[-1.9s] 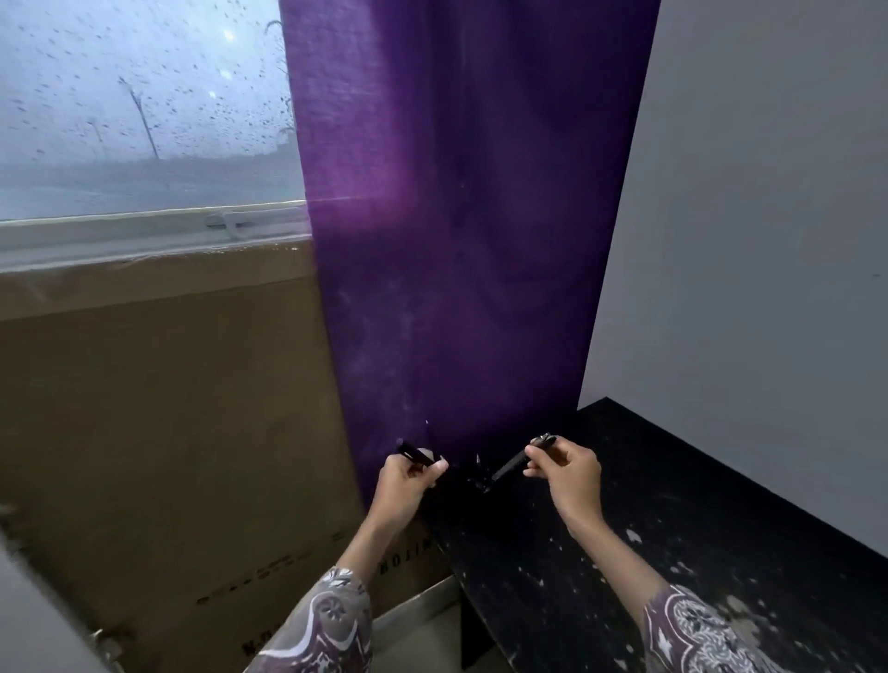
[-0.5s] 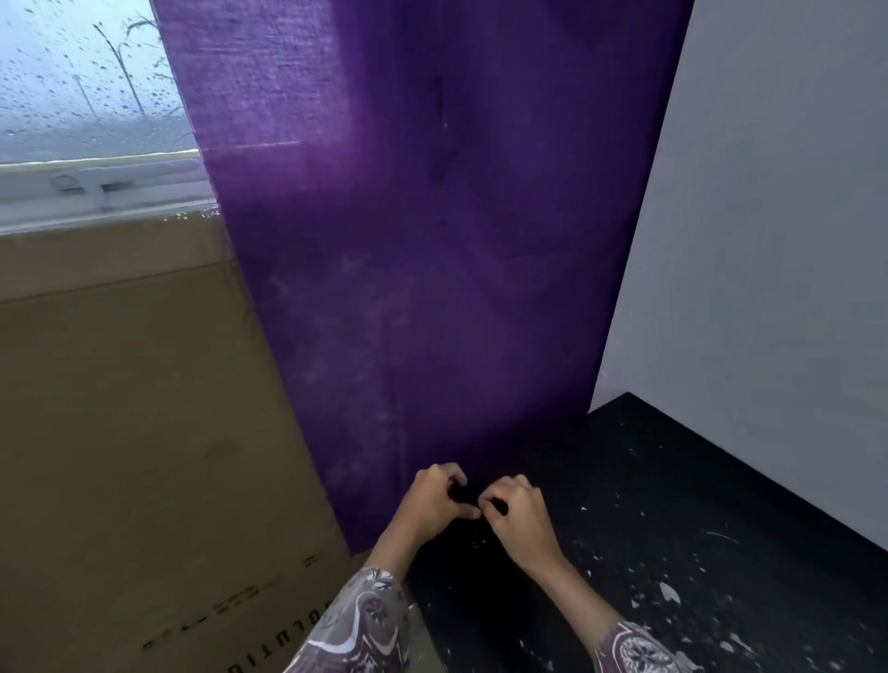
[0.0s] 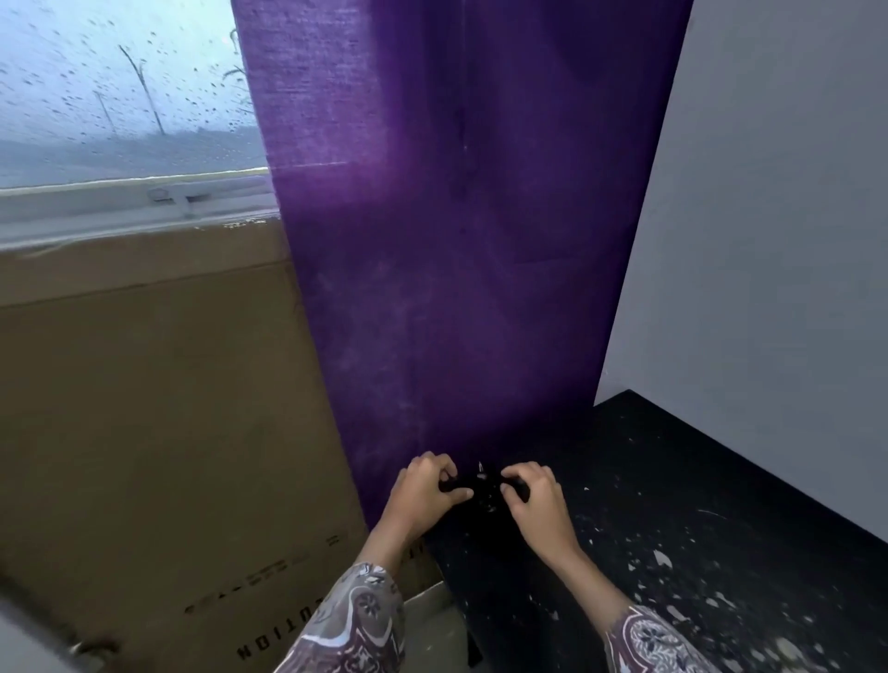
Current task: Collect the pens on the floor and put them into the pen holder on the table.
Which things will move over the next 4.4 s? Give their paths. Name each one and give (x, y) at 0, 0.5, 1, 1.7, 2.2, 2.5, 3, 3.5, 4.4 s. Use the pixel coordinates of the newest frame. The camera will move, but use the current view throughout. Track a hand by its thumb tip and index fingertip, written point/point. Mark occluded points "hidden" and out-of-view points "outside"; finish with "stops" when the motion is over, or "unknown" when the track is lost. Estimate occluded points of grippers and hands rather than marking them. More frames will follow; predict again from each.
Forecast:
left hand: (471, 488)/(456, 472) outside/(312, 628) outside unknown
right hand: (502, 482)/(498, 470) (395, 668)/(414, 614) outside unknown

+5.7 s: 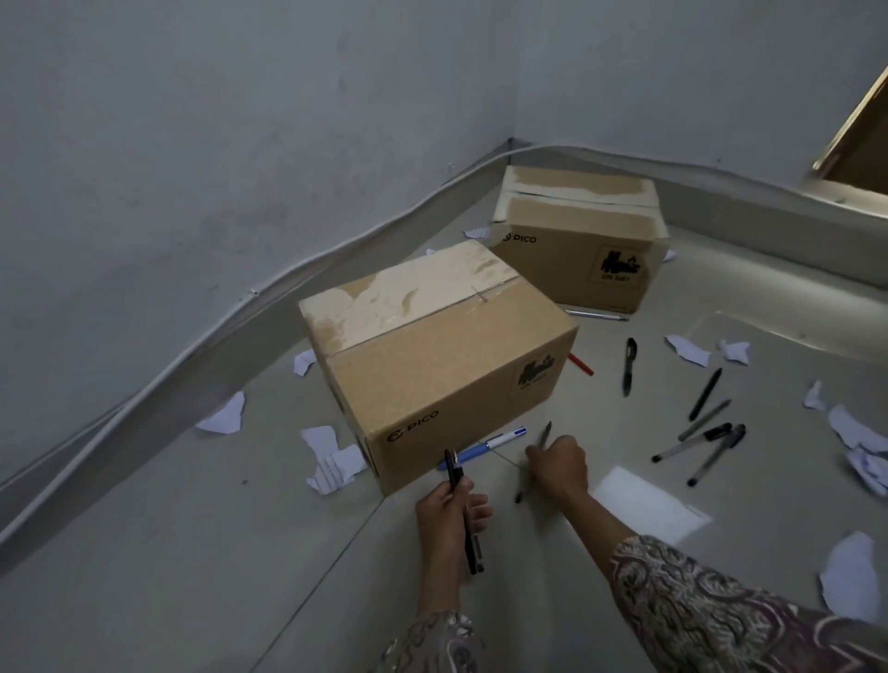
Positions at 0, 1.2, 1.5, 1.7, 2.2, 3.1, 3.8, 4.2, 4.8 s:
blue and white pen: (483, 448) (505, 445) (559, 420) (584, 418) (686, 300) hidden hidden hidden hidden
slim black pen: (461, 511) (470, 495) (526, 470) (552, 449) (640, 320) hidden hidden hidden hidden
clear pen with black cap: (468, 513) (478, 499) (536, 477) (570, 448) (676, 291) hidden hidden hidden hidden
gray ballpoint pen: (534, 461) (524, 433) (573, 414) (591, 408) (688, 307) hidden hidden hidden hidden
left hand: (469, 482)/(476, 485) (483, 472)/(490, 474) (542, 456)/(546, 456) (574, 430)/(574, 437) (663, 301)/(666, 312) unknown
right hand: (527, 447)/(541, 456) (506, 442)/(511, 445) (559, 422)/(559, 426) (579, 413)/(585, 418) (676, 298)/(684, 300) unknown

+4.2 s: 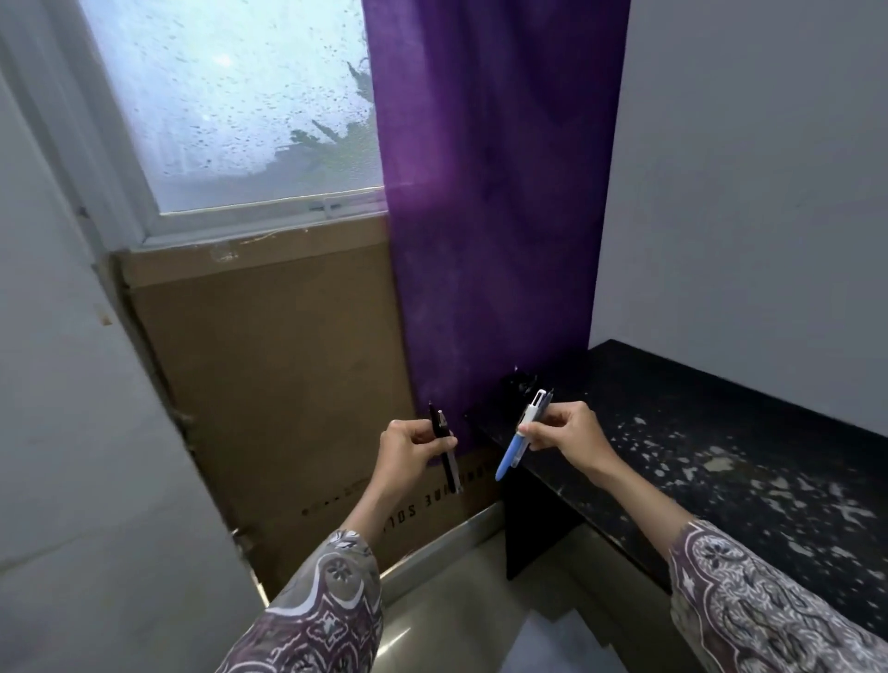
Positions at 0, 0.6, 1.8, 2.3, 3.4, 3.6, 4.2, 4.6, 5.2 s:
blue and white pen: (520, 436) (554, 322) (527, 363) (526, 369) hidden hidden hidden hidden hidden
slim black pen: (443, 450) (498, 335) (512, 362) hidden hidden hidden hidden hidden hidden
clear pen with black cap: (450, 452) (505, 337) hidden hidden hidden hidden hidden hidden hidden
gray ballpoint pen: (533, 427) (561, 320) hidden hidden hidden hidden hidden hidden hidden
left hand: (454, 442)/(452, 441) (506, 337)/(506, 331) (521, 362)/(519, 358) (515, 367)/(511, 361) (352, 611)/(326, 590) outside outside outside outside
right hand: (519, 427)/(519, 428) (553, 321)/(551, 320) (526, 363)/(521, 361) (524, 365)/(522, 359) (406, 535)/(407, 512) (362, 616)/(361, 589) outside outside outside

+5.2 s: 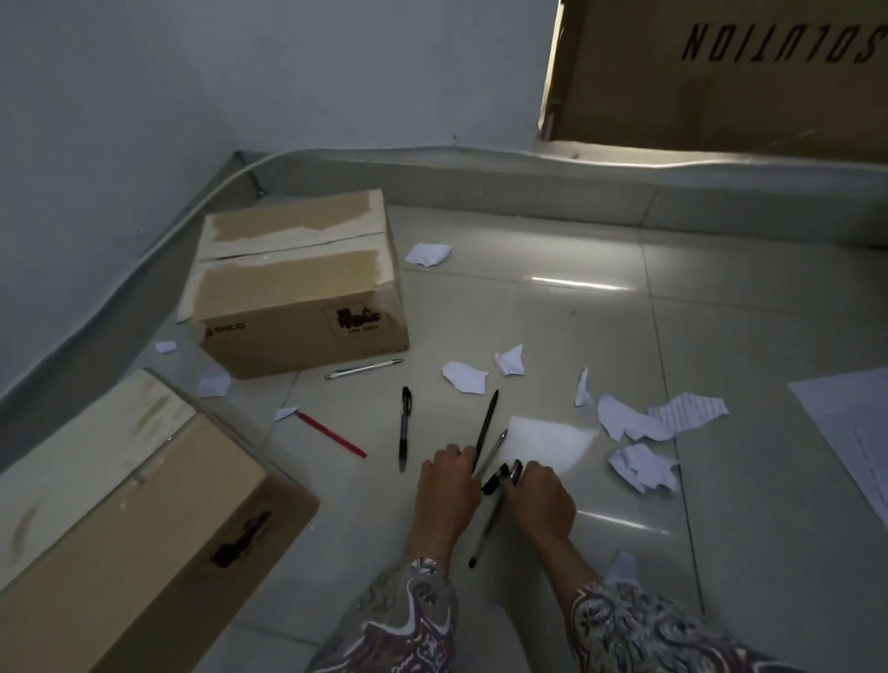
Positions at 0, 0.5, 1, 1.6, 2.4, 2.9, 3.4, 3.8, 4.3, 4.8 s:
black-capped gel pen: (487, 490) (478, 498) (470, 505) (437, 484) (399, 470) (402, 433) (411, 381) (431, 112) hidden hidden
black-capped gel pen: (495, 515) (527, 514) (525, 493) (450, 479) (412, 469) (414, 435) (421, 389) (443, 191) hidden hidden
solid black pen: (484, 430) (484, 430) (484, 430) (484, 430) (466, 434) (468, 429) (469, 374) (550, 208) hidden hidden
gray pen with silver tip: (491, 454) (491, 454) (491, 454) (481, 436) (470, 414) (471, 410) (474, 359) (572, 167) hidden hidden
left hand: (468, 475)/(471, 457) (490, 514)/(491, 480) (482, 459)/(478, 451) (446, 445)/(447, 441) (420, 446)/(416, 436) (425, 421)/(421, 410) (424, 384)/(426, 371) (437, 239)/(448, 215) unknown
right hand: (508, 470)/(520, 480) (527, 467)/(533, 478) (523, 452)/(521, 461) (460, 441)/(456, 447) (470, 419)/(478, 426) (477, 415)/(475, 426) (471, 370)/(472, 378) (547, 220)/(552, 227) unknown

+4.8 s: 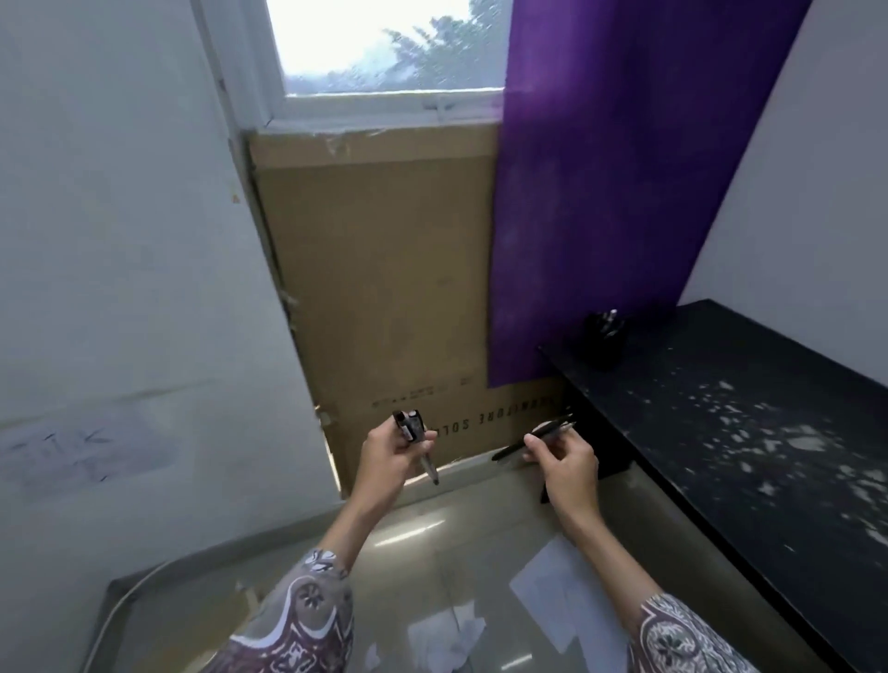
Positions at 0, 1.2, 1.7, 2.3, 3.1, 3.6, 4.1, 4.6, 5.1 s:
black-capped gel pen: (416, 447) (605, 274) (601, 301) hidden hidden hidden hidden hidden hidden
black-capped gel pen: (425, 445) (611, 276) (606, 303) hidden hidden hidden hidden hidden hidden
solid black pen: (531, 437) (653, 284) (631, 305) hidden hidden hidden hidden hidden hidden
gray pen with silver tip: (541, 438) (657, 286) hidden hidden hidden hidden hidden hidden hidden
left hand: (427, 444)/(425, 433) (612, 279)/(615, 275) (613, 308)/(610, 300) (603, 305)/(594, 293) (432, 417)/(418, 405) (243, 622)/(227, 610) outside outside outside
right hand: (527, 437)/(528, 441) (643, 291)/(642, 294) (624, 310)/(621, 303) (621, 295)/(616, 290) (478, 378)/(473, 371) (345, 495)/(341, 488) (263, 637)/(258, 632) outside outside

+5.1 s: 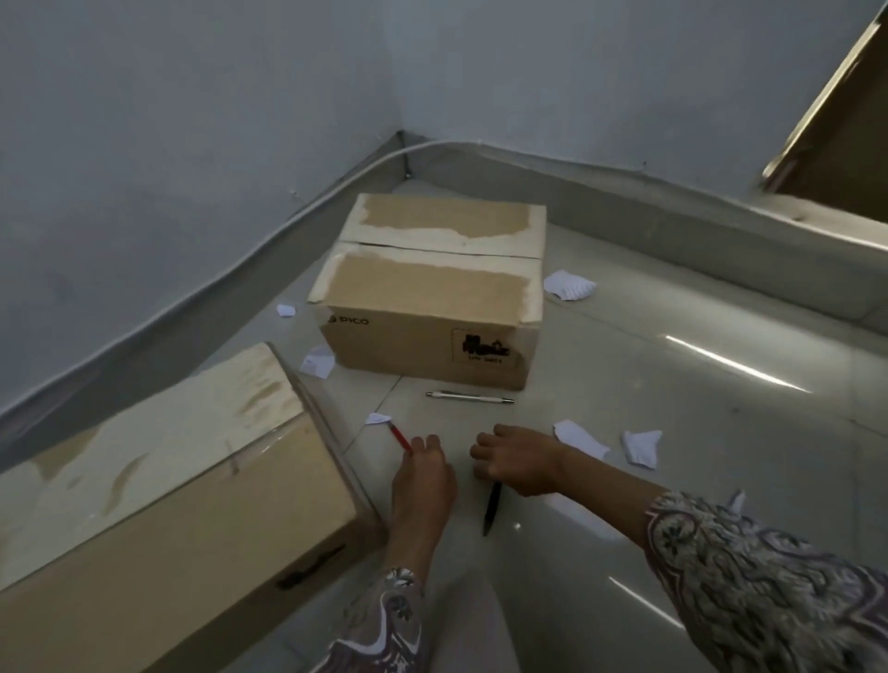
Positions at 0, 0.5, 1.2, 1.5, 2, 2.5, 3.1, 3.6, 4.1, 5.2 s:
red pencil: (404, 443) (420, 467) (417, 437) (411, 430) (404, 404) (406, 48) hidden hidden hidden hidden
black pen with rubber grip: (493, 502) (488, 453) (454, 391) (447, 404) (448, 404) (511, 267) hidden hidden hidden hidden
silver and white pen: (469, 397) (469, 397) (459, 395) (448, 400) (449, 403) (512, 271) hidden hidden hidden hidden
left hand: (442, 459)/(436, 443) (429, 449)/(402, 434) (422, 429)/(424, 442) (419, 427)/(422, 436) (416, 416)/(413, 425) (435, 254)/(429, 231) unknown
right hand: (529, 473)/(507, 472) (507, 444)/(498, 437) (472, 388)/(465, 382) (466, 394)/(456, 390) (467, 402)/(463, 408) (499, 256)/(522, 263) unknown

